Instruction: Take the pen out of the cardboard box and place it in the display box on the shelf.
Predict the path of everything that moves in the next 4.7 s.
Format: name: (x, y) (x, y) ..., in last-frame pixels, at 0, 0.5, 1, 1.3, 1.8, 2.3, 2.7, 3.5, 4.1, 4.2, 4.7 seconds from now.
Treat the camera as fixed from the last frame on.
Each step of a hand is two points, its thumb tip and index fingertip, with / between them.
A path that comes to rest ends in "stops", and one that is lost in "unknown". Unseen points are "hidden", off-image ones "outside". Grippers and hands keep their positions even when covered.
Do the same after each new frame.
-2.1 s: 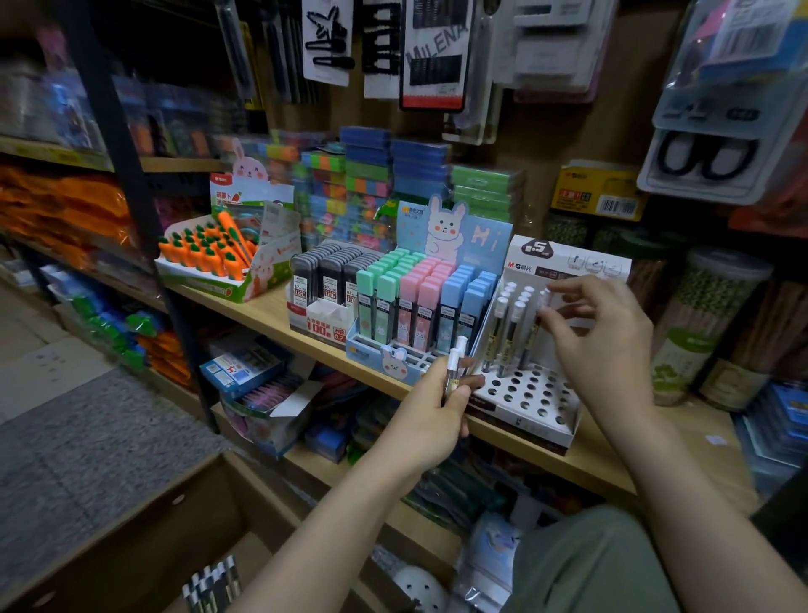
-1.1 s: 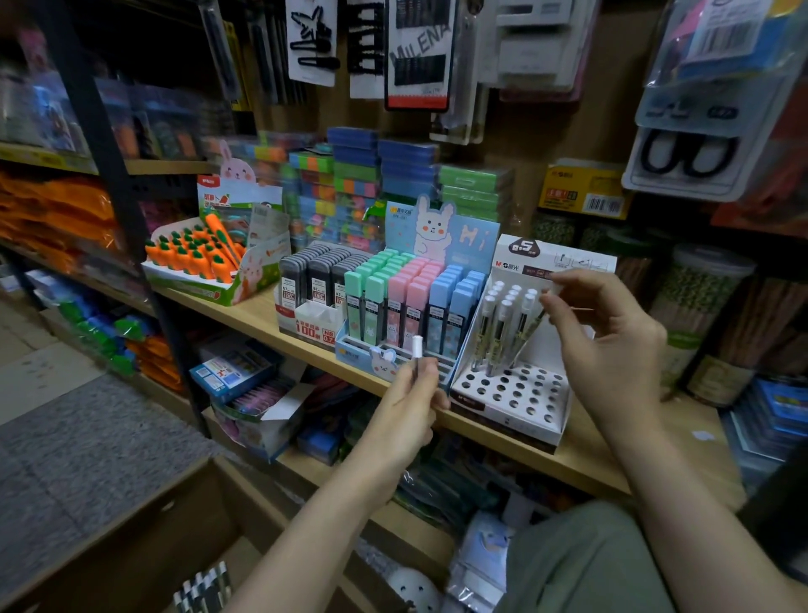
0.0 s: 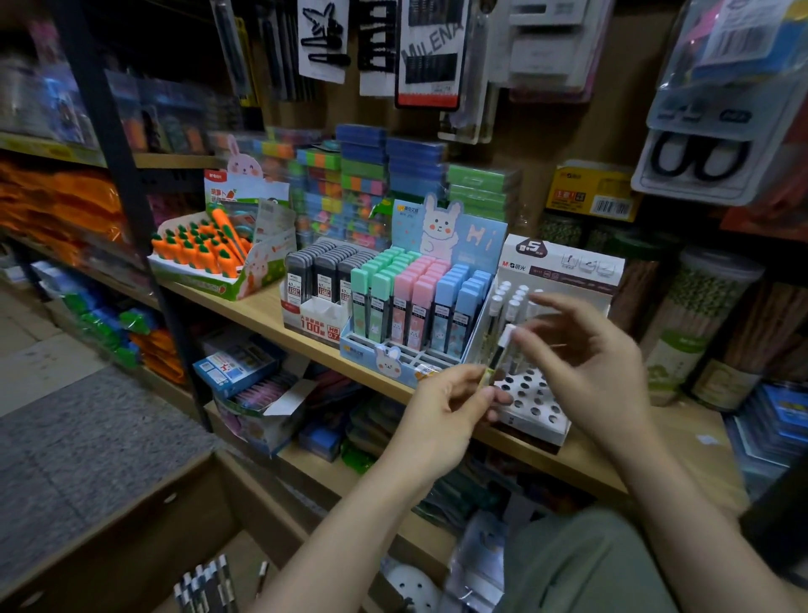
white-capped pen: (494, 360) (544, 336) (535, 349) (522, 338) (522, 339) hidden hidden hidden hidden hidden hidden
bunch of white-capped pens: (205, 589) (205, 589) (205, 589) (205, 589) (205, 589) (205, 589) (205, 589) (204, 591) (213, 598) (214, 597) (244, 525)
left hand: (486, 390)/(495, 371) (490, 399)/(491, 370) (494, 423)/(508, 394) (494, 426)/(507, 392) (481, 441)/(504, 395) outside outside outside (195, 611)/(196, 610) (196, 609)/(195, 606) (251, 507)/(261, 508)
right hand: (517, 330)/(528, 295) (583, 300)/(594, 284) (557, 315)/(558, 297) (527, 306)/(530, 294) (524, 325)/(532, 301) (229, 611)/outside (241, 612)/outside outside/(223, 596) (234, 602)/(236, 602) (235, 601)/(236, 600) (254, 538)/(250, 530)

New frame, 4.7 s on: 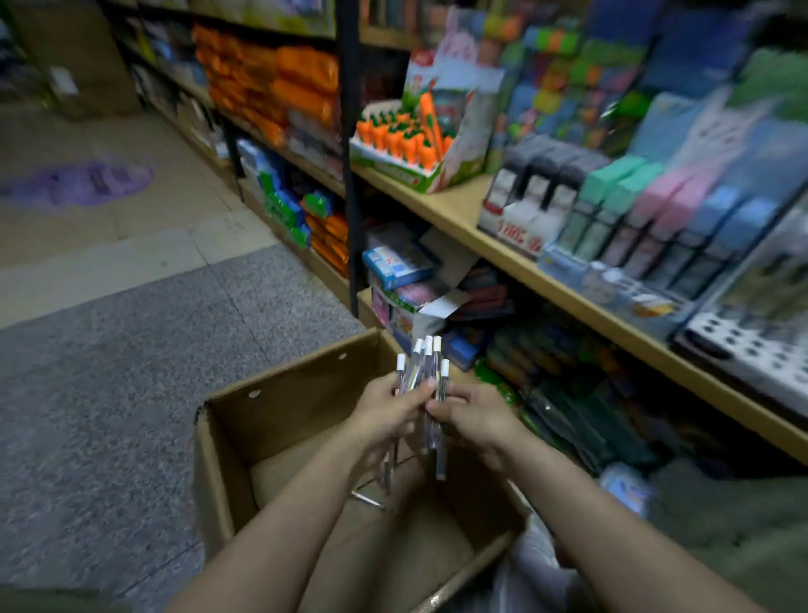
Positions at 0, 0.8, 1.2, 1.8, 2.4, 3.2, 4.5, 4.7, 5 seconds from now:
bunch of white-capped pens: (422, 394) (697, 315) (702, 321) (698, 319) (709, 314) (695, 325) (689, 316) (709, 314) (639, 336)
white-capped pen: hidden hidden hidden hidden hidden hidden (755, 309) (807, 310) outside
left hand: (435, 381)/(436, 386) (729, 305)/(745, 323) (724, 318)/(731, 331) (721, 313)/(734, 326) (742, 315)/(752, 329) (739, 317)/(747, 321) (750, 330)/(751, 320) (779, 333)/(789, 326) (679, 323)/(683, 330)
right hand: (429, 408)/(423, 400) outside outside outside outside outside outside outside outside

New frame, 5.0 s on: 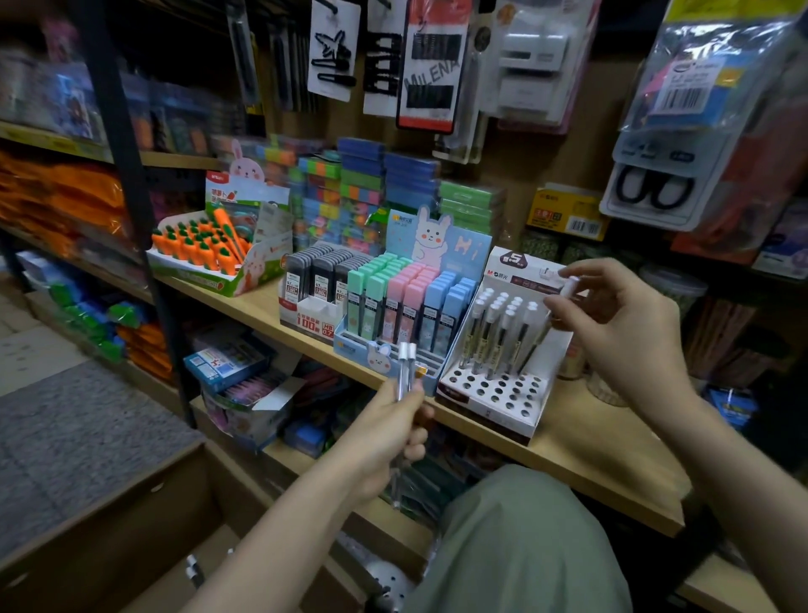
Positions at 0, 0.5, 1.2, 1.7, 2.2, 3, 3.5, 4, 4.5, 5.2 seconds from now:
bunch of white-capped pens: (403, 398) (397, 407) (402, 394) (429, 367) (408, 329) (448, 367) (485, 370) (467, 360) (461, 361) (475, 352)
white-capped pen: (545, 326) (524, 337) (518, 344) hidden hidden hidden hidden hidden hidden hidden
white-capped pen: hidden hidden (423, 348) (479, 321) (554, 322) (511, 346) hidden hidden hidden hidden
white-capped pen: hidden hidden hidden hidden hidden hidden (502, 353) (540, 331) (539, 331) (535, 338)
left hand: (424, 382)/(432, 386) (416, 396)/(426, 376) (420, 384)/(436, 376) (461, 362)/(477, 355) (422, 302)/(439, 309) (459, 363)/(468, 348) (495, 375)/(519, 375) (474, 365)/(494, 361) (466, 363)/(487, 368) (481, 373)/(493, 351)
right hand: (547, 299)/(561, 272) (528, 312)/(531, 291) (524, 309)/(530, 309) (492, 305)/(504, 268) (554, 310)/(578, 274) (516, 329)/(522, 304) (497, 335)/(493, 306) (541, 307)/(546, 287) (540, 303)/(554, 278) (549, 306)/(542, 284)

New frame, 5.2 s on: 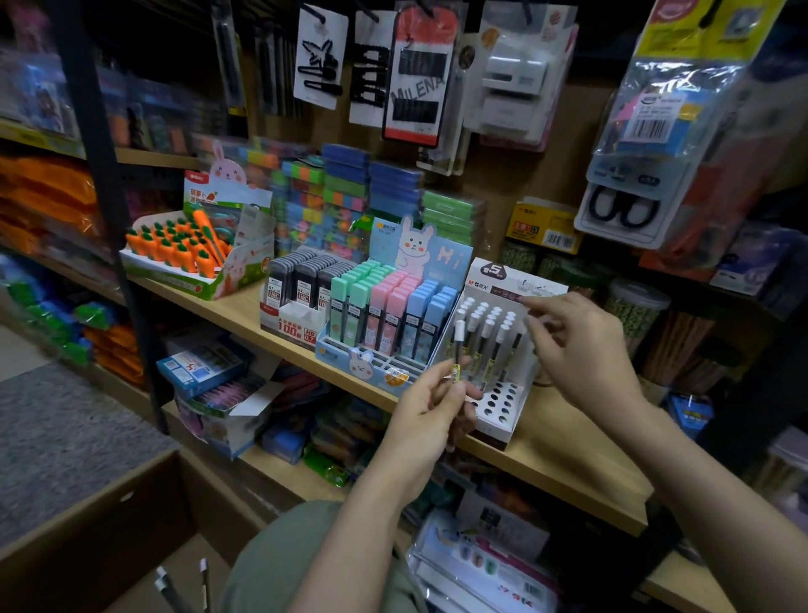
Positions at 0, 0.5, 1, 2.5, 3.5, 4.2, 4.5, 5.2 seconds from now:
bunch of white-capped pens: (456, 360) (519, 343) (519, 353) hidden hidden hidden hidden hidden
small bunch of white-capped pens: (175, 591) (175, 591) (175, 591) (175, 591) (178, 594) (174, 606) (164, 568) (305, 363)
left hand: (461, 381)/(474, 359) (488, 407)/(480, 378) (498, 443)/(495, 404) (233, 499)/(243, 506) outside (162, 610)/(175, 607) (157, 564)/(166, 561) (298, 345)/(329, 350)
right hand: (526, 317)/(521, 296) (528, 319)/(532, 296) (532, 329)/(536, 313) (229, 462)/(236, 470) outside/(202, 564) outside (164, 580)/(159, 568) (292, 396)/(316, 367)

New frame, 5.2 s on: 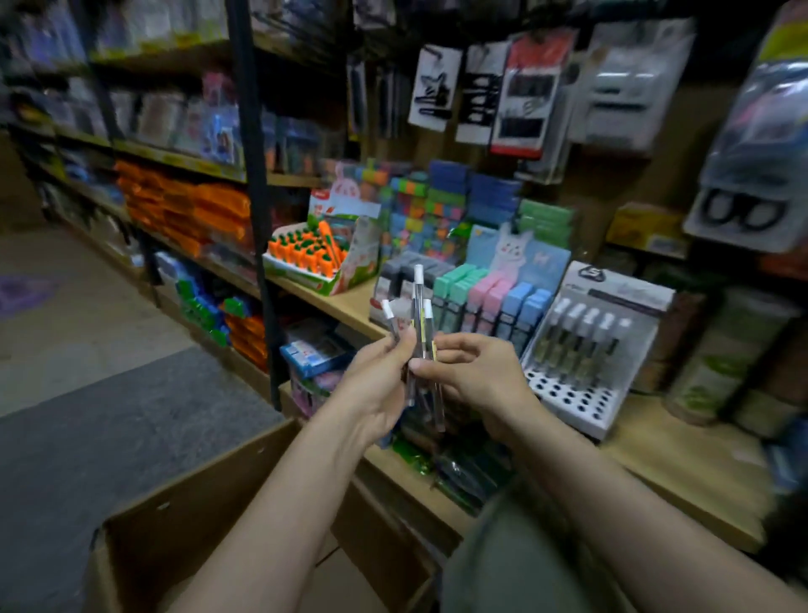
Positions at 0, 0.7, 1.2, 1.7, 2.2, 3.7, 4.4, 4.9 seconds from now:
small bunch of white-capped pens: (418, 344) (552, 326) (558, 351) (533, 356) (521, 361) (509, 353) (541, 364) (558, 380)
white-capped pen: hidden (646, 332) (614, 322) (628, 325) (607, 348) hidden hidden hidden
white-capped pen: hidden hidden hidden hidden hidden hidden (552, 353) (582, 353)
left hand: (412, 329)/(437, 335) (555, 328)/(568, 343) (590, 370)/(584, 370) (554, 354)/(567, 370) (536, 359)/(551, 359) (522, 355)/(527, 363) (546, 379)/(563, 392) (572, 376)/(592, 371)
right hand: (408, 369)/(425, 349) (610, 342)/(654, 270) (574, 328)/(631, 268) (633, 317)/(646, 284) (614, 333)/(619, 315) (626, 336)/(627, 312) (608, 334)/(608, 324) (588, 333)/(587, 309)

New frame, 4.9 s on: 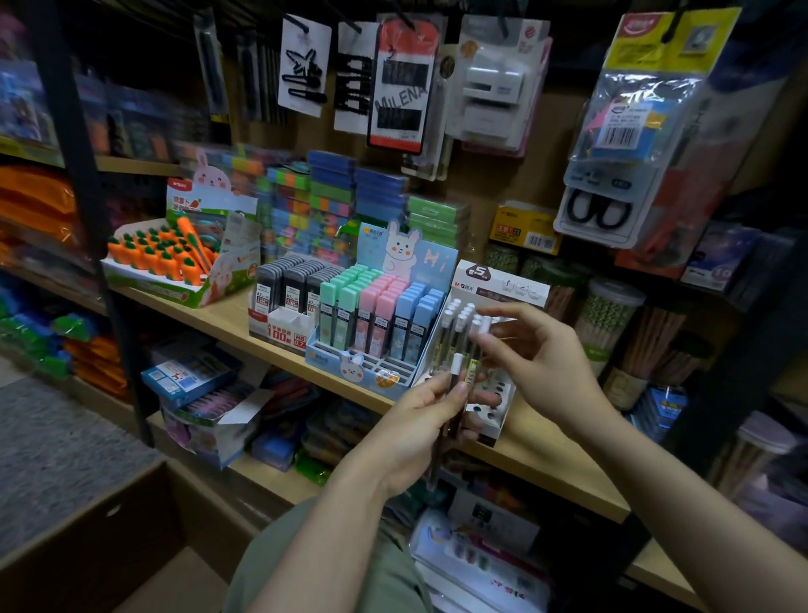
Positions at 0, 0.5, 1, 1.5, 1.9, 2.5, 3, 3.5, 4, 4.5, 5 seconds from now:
small bunch of white-capped pens: (452, 392) (422, 385) (426, 379) (433, 380) (438, 377) (444, 363) (478, 363) (512, 352) (516, 353) (510, 359) hidden
white-capped pen: (475, 358) (512, 343) (515, 346) (516, 348) (514, 343) (509, 357) hidden hidden hidden hidden hidden
left hand: (467, 382)/(486, 375) (429, 380)/(450, 380) (432, 380)/(434, 367) (432, 386)/(445, 380) (436, 385)/(441, 370) (442, 373)/(448, 362) (470, 389)/(484, 379) (472, 423)/(470, 394) (475, 425)/(474, 394) (472, 424)/(473, 394) (484, 324)/(486, 285)
right hand: (479, 338)/(477, 312) (521, 322)/(521, 301) (527, 321)/(527, 307) (529, 321)/(529, 309) (524, 315)/(524, 303) (521, 327)/(523, 324) (479, 348)/(479, 316) (517, 330)/(526, 314) (530, 323)/(531, 318) (519, 328)/(517, 317) (497, 336)/(498, 296)

